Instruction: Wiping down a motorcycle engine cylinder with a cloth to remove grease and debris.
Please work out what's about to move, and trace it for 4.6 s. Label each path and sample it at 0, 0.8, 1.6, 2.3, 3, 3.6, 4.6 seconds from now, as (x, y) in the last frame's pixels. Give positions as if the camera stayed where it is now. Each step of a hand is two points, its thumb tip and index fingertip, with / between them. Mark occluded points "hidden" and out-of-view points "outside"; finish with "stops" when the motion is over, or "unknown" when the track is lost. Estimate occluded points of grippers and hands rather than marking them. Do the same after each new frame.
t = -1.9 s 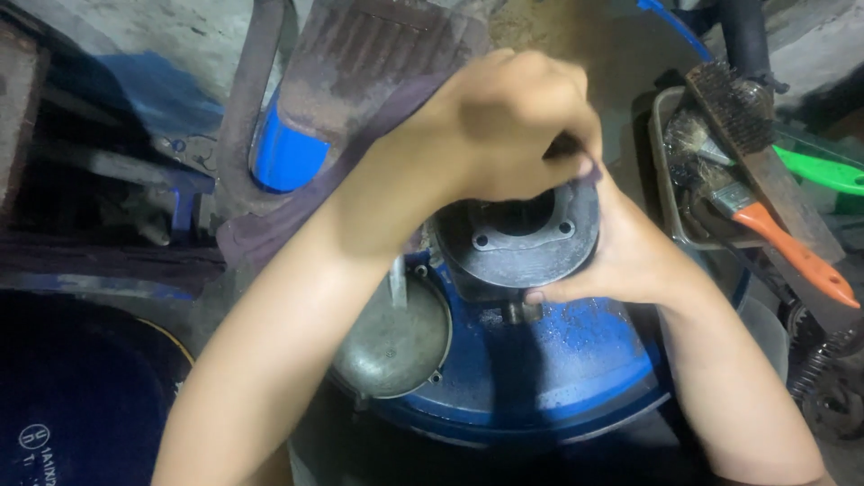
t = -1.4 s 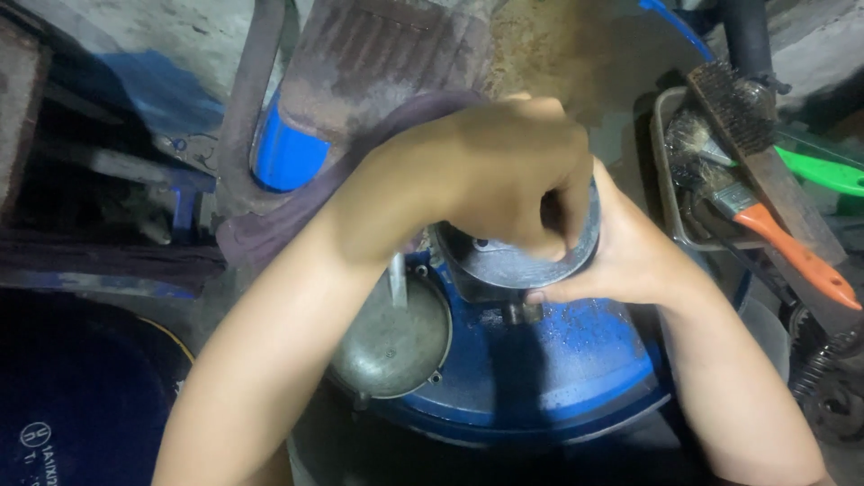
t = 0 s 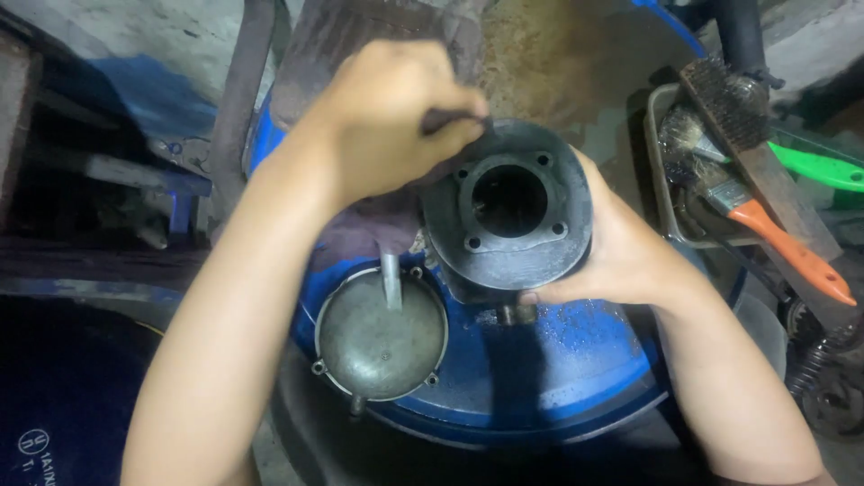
dark purple cloth: (371, 223) (338, 179) (348, 164) (355, 161) (358, 165) (356, 168) (353, 172)
left hand: (477, 127)/(483, 117) (436, 269)/(393, 290) (431, 252)/(448, 250) (429, 251)/(435, 249) (427, 262)/(414, 259) (415, 256)/(408, 243) (420, 240)/(372, 273)

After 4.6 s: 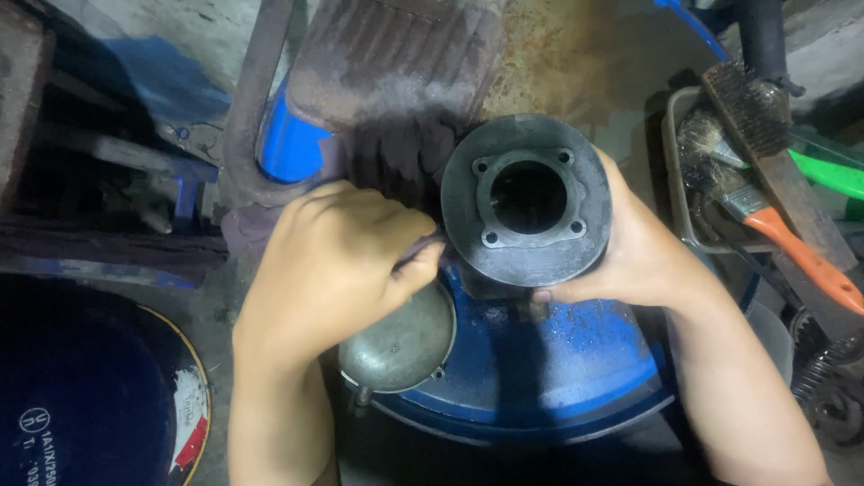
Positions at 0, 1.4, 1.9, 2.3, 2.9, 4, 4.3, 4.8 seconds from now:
dark purple cloth: (378, 162) (375, 165) (363, 135) (320, 193) (339, 183) (344, 191) (305, 210) (380, 149)
gray metal engine cylinder: (527, 204) (526, 205) (526, 205) (528, 207) (527, 228) (527, 218) (528, 207) (524, 205)
left hand: (442, 233)/(391, 264) (443, 238)/(420, 280) (462, 192)/(478, 167) (507, 109)/(536, 102) (578, 194)/(557, 229) (590, 148)/(580, 164) (532, 126)/(516, 131) (460, 259)/(472, 249)
right hand: (539, 300)/(560, 136) (539, 302)/(557, 137) (541, 304)/(563, 136) (539, 304)/(563, 136) (542, 300)/(566, 245) (535, 298)/(572, 209) (538, 303)/(566, 139) (536, 302)/(558, 139)

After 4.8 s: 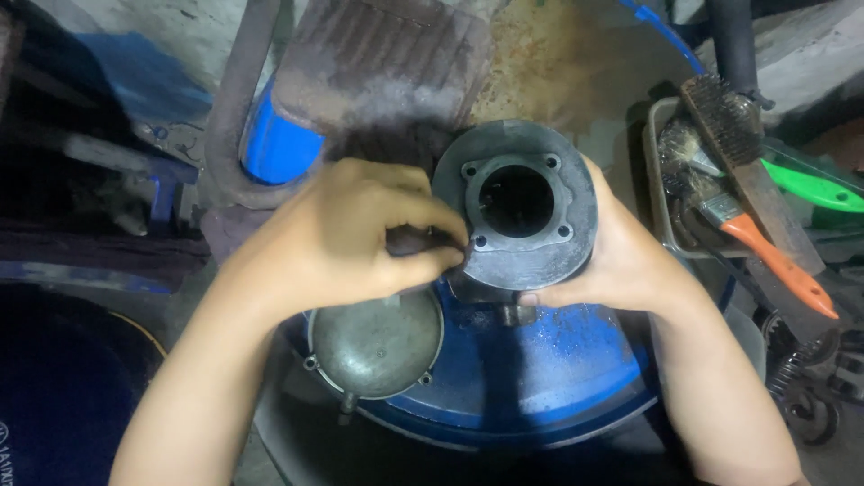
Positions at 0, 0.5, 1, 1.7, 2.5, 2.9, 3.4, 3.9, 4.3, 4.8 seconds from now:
dark purple cloth: (371, 149) (375, 228) (303, 208) (395, 133) (264, 213) (374, 224) (383, 225) (289, 225) (357, 196) (361, 197)
left hand: (451, 260)/(464, 251) (497, 132)/(490, 134) (579, 173)/(595, 178) (499, 296)/(505, 295) (459, 257)/(467, 243) (481, 135)/(482, 122) (500, 115)/(491, 119) (442, 208)/(419, 215) (464, 290)/(449, 291) (465, 299)/(470, 294)
right hand: (525, 304)/(547, 144) (530, 308)/(550, 140) (524, 301)/(540, 155) (531, 306)/(556, 143) (526, 305)/(546, 141) (526, 307)/(541, 137) (527, 306)/(551, 139) (534, 324)/(548, 141) (531, 325)/(570, 136) (531, 321)/(564, 146)

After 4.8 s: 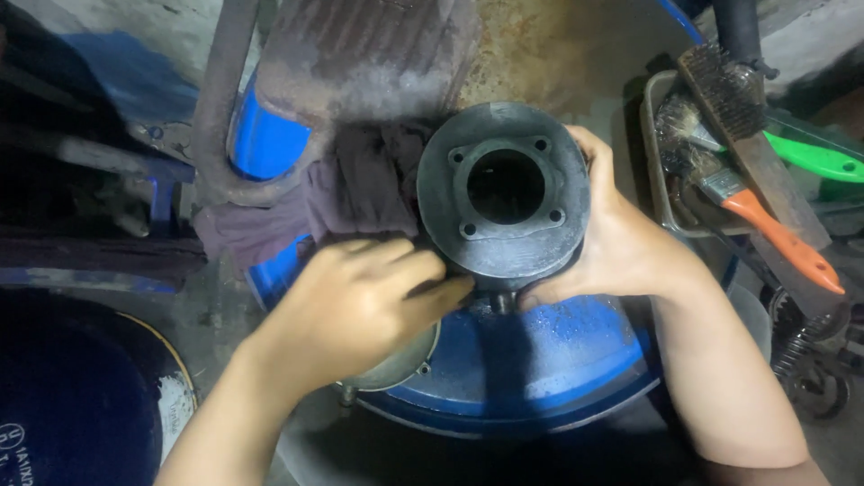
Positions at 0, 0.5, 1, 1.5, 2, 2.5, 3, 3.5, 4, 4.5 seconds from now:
dark purple cloth: (344, 189) (341, 194) (376, 232) (389, 235) (285, 203) (309, 183) (323, 174) (320, 173) (330, 183) (370, 213)
gray metal engine cylinder: (505, 193) (504, 193) (505, 193) (506, 193) (508, 195) (507, 211) (510, 213) (508, 211) (511, 202) (508, 192)
left hand: (455, 289)/(461, 283) (500, 313)/(498, 307) (391, 166)/(417, 160) (445, 136)/(428, 137) (558, 100)/(555, 108) (582, 213)/(577, 214) (554, 245)/(559, 235) (547, 266)/(558, 279) (573, 122)/(548, 100) (429, 99)/(414, 111)
right hand: (525, 308)/(553, 126) (523, 303)/(554, 127) (522, 310)/(552, 125) (523, 308)/(544, 128) (526, 309)/(555, 125) (530, 311)/(509, 220) (523, 308)/(509, 198) (531, 308)/(547, 123) stops

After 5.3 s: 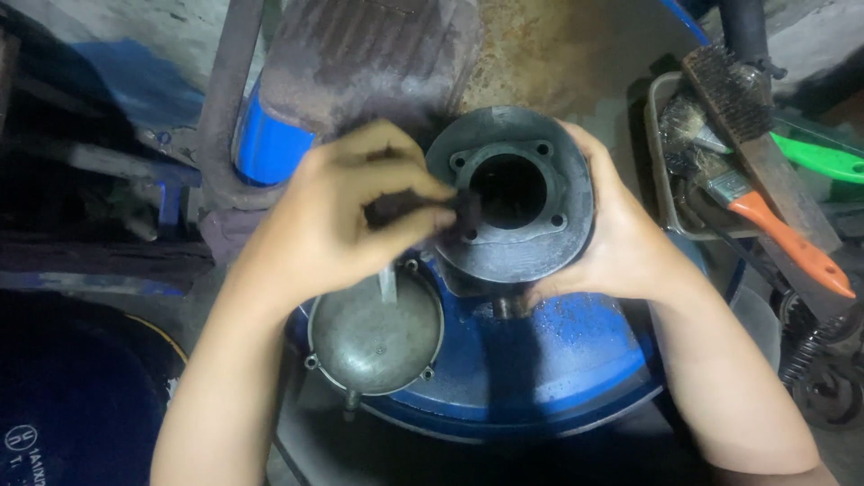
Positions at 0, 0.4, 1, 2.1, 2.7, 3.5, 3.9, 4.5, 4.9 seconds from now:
dark purple cloth: (391, 209) (376, 231) (312, 198) (342, 166) (362, 162) (344, 201) (351, 189) (340, 173) (335, 199)
gray metal engine cylinder: (508, 197) (507, 200) (511, 218) (510, 199) stops
left hand: (448, 215)/(447, 202) (489, 123)/(492, 113) (573, 202)/(581, 219) (484, 284)/(482, 290) (440, 255)/(422, 269) (460, 292)/(458, 301) (433, 279)/(450, 286) (459, 270)/(455, 222) (489, 272)/(507, 261)
right hand: (528, 308)/(549, 121) (525, 302)/(547, 121) (523, 299)/(545, 127) (530, 302)/(547, 130) (530, 300)/(547, 127) (564, 324)/(583, 112) (550, 322)/(582, 113) (527, 301)/(584, 106) (524, 303)/(563, 116)

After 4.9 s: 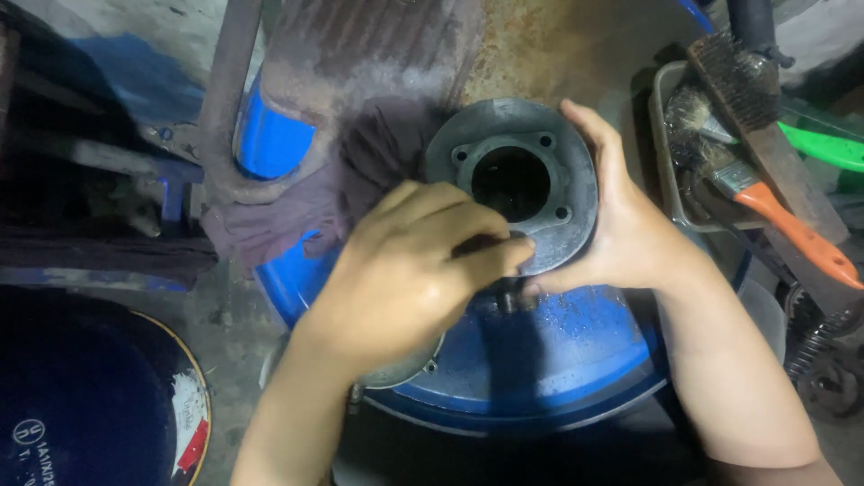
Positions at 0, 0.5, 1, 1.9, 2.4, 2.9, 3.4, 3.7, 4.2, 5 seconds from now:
dark purple cloth: (337, 189) (332, 189) (387, 203) (248, 227) (359, 137) (253, 228) (267, 226) (279, 216) (249, 221) (391, 227)
left hand: (494, 262)/(511, 251) (488, 260)/(514, 263) (437, 188)/(450, 170) (433, 179)/(443, 159) (442, 214)/(449, 198) (436, 138)/(452, 136) (521, 95)/(507, 109) (507, 93)/(515, 102) (490, 122)/(501, 122) (481, 137)/(543, 138)

